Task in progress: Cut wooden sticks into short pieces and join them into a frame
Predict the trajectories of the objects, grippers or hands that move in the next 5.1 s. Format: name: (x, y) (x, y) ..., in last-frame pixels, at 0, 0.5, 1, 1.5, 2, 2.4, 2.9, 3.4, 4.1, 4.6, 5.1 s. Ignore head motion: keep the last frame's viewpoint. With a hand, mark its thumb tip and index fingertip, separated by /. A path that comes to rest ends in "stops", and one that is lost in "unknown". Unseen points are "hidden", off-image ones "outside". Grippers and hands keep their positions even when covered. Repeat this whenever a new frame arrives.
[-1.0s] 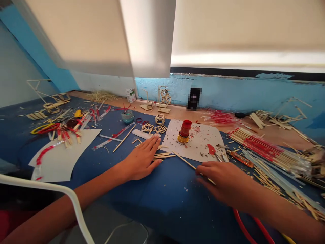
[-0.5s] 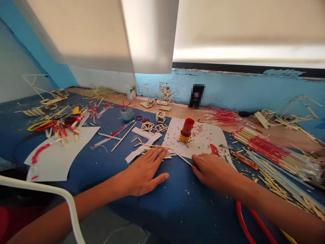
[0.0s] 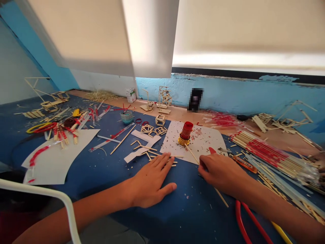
long wooden stick: (205, 174) (204, 176) (199, 164) (194, 154) (192, 163) (175, 160) (175, 162) (178, 161) (175, 164) (194, 162) (212, 169)
bunch of short wooden sticks: (164, 159) (164, 163) (164, 163) (165, 167) (169, 167) (165, 168) (167, 170) (171, 170) (168, 169) (178, 170) (184, 170)
left hand: (177, 187)/(175, 160) (150, 151)/(155, 150) (152, 149)/(152, 152) (161, 158)/(163, 161) (160, 166)/(166, 162) (156, 198)/(160, 171) (170, 214)/(170, 181) (186, 223)/(183, 184) (147, 196)/(156, 172) (177, 198)/(181, 168) (195, 196)/(193, 166)
right hand: (202, 165)/(206, 172) (201, 170)/(189, 164) (190, 158)/(186, 160) (194, 158)/(195, 161) (187, 161)/(189, 165) (174, 168)/(172, 167) (174, 169)/(172, 169) (179, 173)/(176, 171) (174, 177)/(168, 165) (197, 174)/(185, 165) (211, 182)/(205, 179)

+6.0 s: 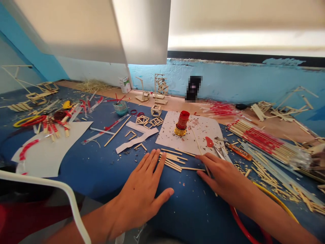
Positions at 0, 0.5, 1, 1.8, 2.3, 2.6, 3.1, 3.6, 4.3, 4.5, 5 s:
long wooden stick: (204, 161) (194, 158) (190, 158) (210, 186) (198, 167) (221, 161) (206, 193) (194, 192) (195, 191) (200, 197) (195, 193)
bunch of short wooden sticks: (172, 161) (173, 160) (174, 159) (178, 158) (178, 157) (178, 157) (178, 158) (179, 159) stops
right hand: (200, 169)/(195, 163) (192, 165)/(192, 169) (188, 161)/(186, 162) (206, 178)/(200, 182) (193, 166)/(192, 171) (218, 162)/(211, 153) (210, 200)/(206, 179) (196, 182)/(189, 170) (196, 175)/(195, 182) (201, 180)/(202, 188) (198, 169)/(196, 175)

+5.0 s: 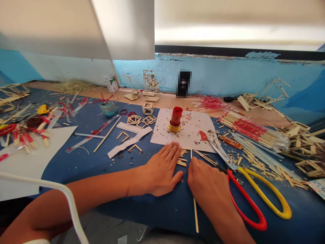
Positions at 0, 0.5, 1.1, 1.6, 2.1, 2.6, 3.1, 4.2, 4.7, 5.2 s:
long wooden stick: (194, 188) (190, 192) (189, 190) (190, 190) (191, 190) (191, 190) (190, 190) (185, 191) stops
bunch of short wooden sticks: (178, 157) (177, 158) (172, 156) (172, 156) (175, 157) (177, 156) (176, 154) (171, 154) (172, 154) (175, 155)
left hand: (184, 174)/(182, 149) (183, 173)/(182, 150) (154, 180)/(157, 155) (145, 169)/(149, 149) (177, 171)/(182, 152) (182, 164)/(186, 152) (179, 160)/(188, 153) (160, 142)/(162, 129) (166, 147)/(163, 131) (177, 164)/(182, 143)
right hand: (195, 164)/(194, 170) (191, 173)/(188, 173) (192, 172)/(188, 172) unknown

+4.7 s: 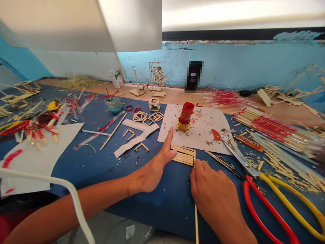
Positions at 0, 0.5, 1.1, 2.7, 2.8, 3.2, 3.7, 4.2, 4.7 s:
long wooden stick: (196, 195) (196, 195) (196, 195) (308, 200) stops
short wooden stick: hidden hidden hidden hidden hidden hidden hidden (207, 184) (204, 175)
left hand: (175, 148)/(171, 129) (188, 166)/(192, 143) (192, 173)/(195, 149) (190, 168)/(196, 148) (190, 168)/(196, 148) (190, 168)/(196, 148) (207, 186)/(217, 154) (217, 178)/(216, 191) (202, 166)/(205, 171)
right hand: (197, 169)/(196, 176) (197, 169)/(196, 175) (198, 171)/(198, 179) (314, 167)/(306, 170) (303, 168)/(297, 170) (285, 163)/(285, 168) unknown

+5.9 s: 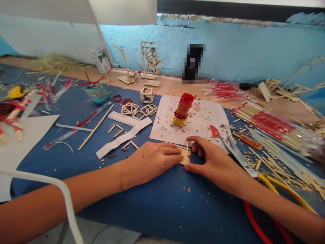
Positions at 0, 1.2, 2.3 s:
short wooden stick: (187, 154) (186, 161) (186, 163)
right hand: (185, 164)/(186, 142) (185, 173)/(185, 147) (219, 168)/(210, 154)

